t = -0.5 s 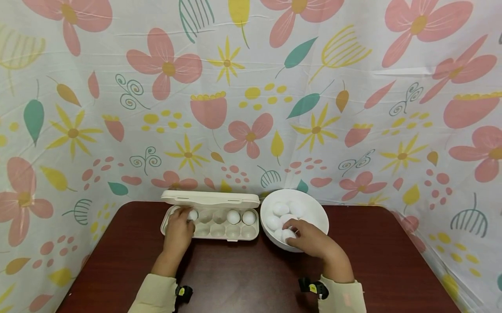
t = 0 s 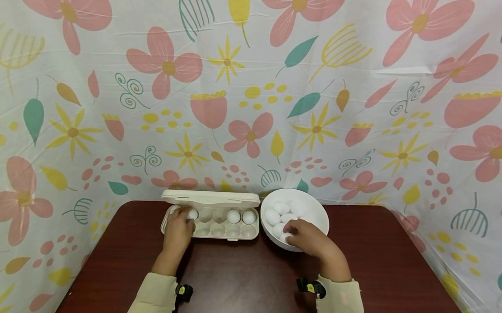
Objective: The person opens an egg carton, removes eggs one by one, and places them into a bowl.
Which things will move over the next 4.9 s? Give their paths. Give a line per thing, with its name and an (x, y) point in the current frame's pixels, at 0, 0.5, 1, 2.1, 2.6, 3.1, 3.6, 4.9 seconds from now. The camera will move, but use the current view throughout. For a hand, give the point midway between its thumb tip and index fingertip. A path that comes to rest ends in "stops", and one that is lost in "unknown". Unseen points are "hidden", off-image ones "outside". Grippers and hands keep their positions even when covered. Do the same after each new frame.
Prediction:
white egg: (191, 214) (191, 214) (190, 213) (202, 214) (213, 220) (226, 225) (235, 231) (250, 233)
left hand: (200, 214) (200, 214) (198, 213) (211, 212) (222, 217) (235, 223) (244, 228) (235, 222)
right hand: (294, 237) (293, 237) (290, 232) (288, 219) (281, 221) (272, 224) (256, 233) (257, 234)

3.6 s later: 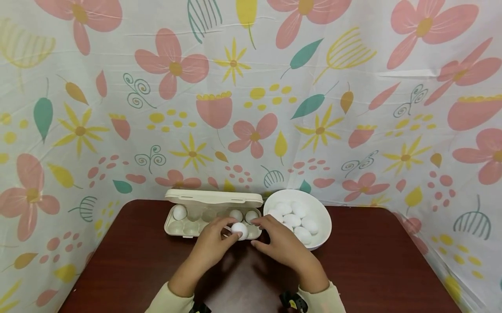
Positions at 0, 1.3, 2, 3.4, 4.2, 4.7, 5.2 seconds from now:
white egg: (239, 230) (254, 232) (277, 219) (310, 225) stops
left hand: (247, 228) (238, 221) (213, 211) (195, 213) (192, 211) stops
right hand: (259, 233) (260, 233) (285, 221) (319, 227) stops

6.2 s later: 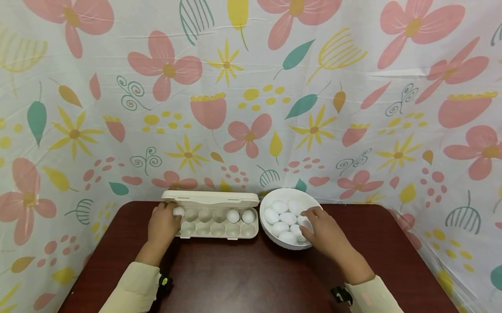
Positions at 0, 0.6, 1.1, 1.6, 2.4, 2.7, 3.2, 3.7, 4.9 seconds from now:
white egg: (178, 212) (184, 217) (206, 225) (225, 236) (244, 253) (245, 254) (249, 249) (262, 230) (271, 220)
left hand: (187, 211) (193, 217) (215, 225) (236, 235) (255, 252) (256, 254) (255, 245) (246, 230) (240, 213)
right hand: (309, 222) (302, 224) (287, 232) (268, 242) (254, 254) (253, 255) (257, 251) (267, 232) (277, 219)

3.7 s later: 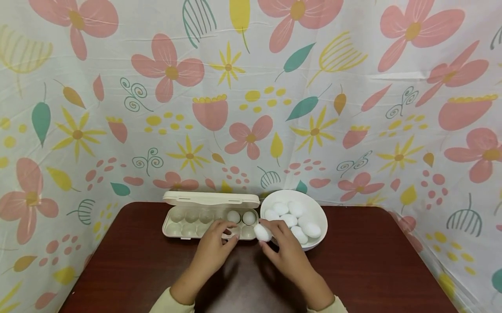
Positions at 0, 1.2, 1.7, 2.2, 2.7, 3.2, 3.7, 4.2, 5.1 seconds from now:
white egg: (263, 231) (272, 221) stops
white egg: (233, 217) (233, 216) (234, 217) (233, 217) (234, 216) (234, 215) (237, 215) (243, 220) (253, 221)
left hand: (247, 231) (240, 214) (241, 215) (241, 215) (242, 216) (243, 214) (245, 214) (252, 219) (261, 219)
right hand: (268, 233) (278, 220) (278, 221) (278, 221) (278, 220) (278, 220) (279, 219) (280, 214) (267, 220)

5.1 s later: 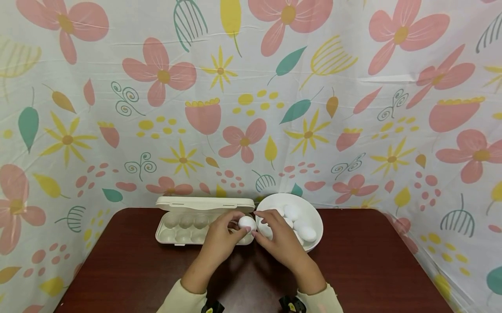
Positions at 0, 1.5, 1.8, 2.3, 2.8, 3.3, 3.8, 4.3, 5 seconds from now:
white egg: (247, 224) (253, 226) (258, 221) (271, 216) (275, 217) (278, 220) (279, 224) stops
right hand: (262, 223) (259, 225) (264, 222) (277, 217) (283, 218) (287, 220) (287, 223) stops

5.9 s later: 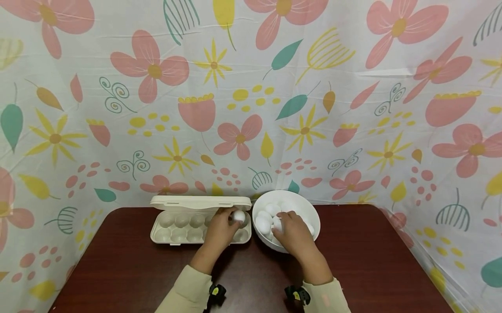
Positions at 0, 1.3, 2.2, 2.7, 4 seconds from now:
white egg: (238, 217) (237, 227) (242, 231) (243, 231) (289, 208)
left hand: (248, 215) (247, 226) stops
right hand: (283, 223) (261, 223) (249, 231) (249, 231) (297, 207)

